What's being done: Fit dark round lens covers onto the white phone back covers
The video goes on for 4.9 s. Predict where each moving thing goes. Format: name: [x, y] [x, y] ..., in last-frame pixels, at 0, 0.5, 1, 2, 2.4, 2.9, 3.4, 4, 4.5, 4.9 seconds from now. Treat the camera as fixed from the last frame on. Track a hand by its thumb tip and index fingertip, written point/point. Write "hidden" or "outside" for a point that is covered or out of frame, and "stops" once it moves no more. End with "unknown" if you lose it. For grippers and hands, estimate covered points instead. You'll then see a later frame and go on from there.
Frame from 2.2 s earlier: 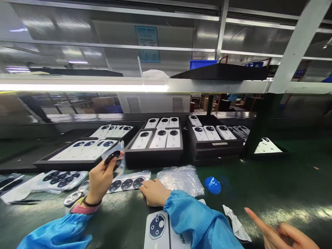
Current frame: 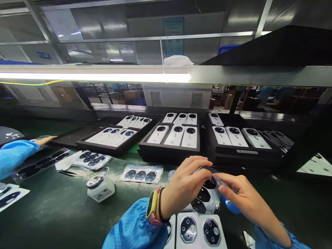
plastic sheet of six dark round lens covers: [204, 193] [208, 204] [210, 200] [208, 173] [194, 183] [192, 187] stops
left hand: [207, 173]/[211, 181] [214, 179]/[213, 187] [203, 152]/[213, 163] [198, 175]/[194, 158] [186, 176]/[183, 181] [181, 178]/[179, 182] [181, 179]/[177, 183] [188, 184]/[190, 182] [211, 207]/[212, 203] [209, 202]/[211, 204]
right hand: [213, 182]/[203, 183] [215, 177]/[217, 191] [225, 163]/[223, 171] [217, 166]/[210, 154] [207, 180]/[206, 177] [203, 189]/[204, 185] [210, 191]/[213, 189] [213, 196]/[211, 188] [213, 193]/[213, 192] [211, 195]/[212, 200]

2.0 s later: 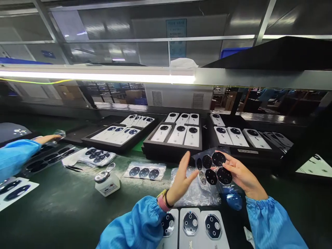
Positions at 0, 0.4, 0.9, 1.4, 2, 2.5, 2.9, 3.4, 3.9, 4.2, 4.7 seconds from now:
plastic sheet of six dark round lens covers: [212, 169] [198, 179] [194, 183] stops
left hand: [201, 171]/[197, 156] [189, 173]/[186, 178] [183, 176]/[181, 179] [183, 176]/[179, 181] [190, 181]/[193, 179] [212, 203]/[213, 200] [210, 199]/[212, 201] [212, 195]/[209, 197] [201, 181]/[198, 182] [201, 180]/[201, 179] [200, 186]/[213, 187]
right hand: [219, 163]/[213, 152] [209, 177]/[208, 175] [205, 186]/[206, 182] [211, 188]/[214, 186] [215, 193]/[213, 185] [215, 189]/[215, 189] [213, 191]/[214, 197] [211, 197]/[216, 201] [222, 203]/[223, 208] [218, 198]/[220, 200] [212, 196]/[208, 186]

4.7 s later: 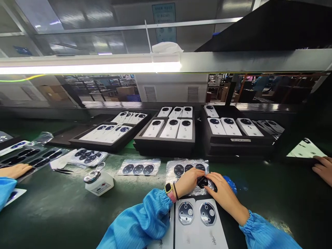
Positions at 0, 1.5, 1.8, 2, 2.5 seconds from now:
clear protective film sheet: [193, 174] [184, 171] [175, 174] [164, 171] [150, 176]
left hand: [194, 178]/[207, 177] [186, 168]/[187, 167] [173, 166]/[174, 165] [161, 165]/[162, 165] [143, 167]/[144, 167]
right hand: [206, 186]/[202, 176] [200, 192]/[202, 168] stops

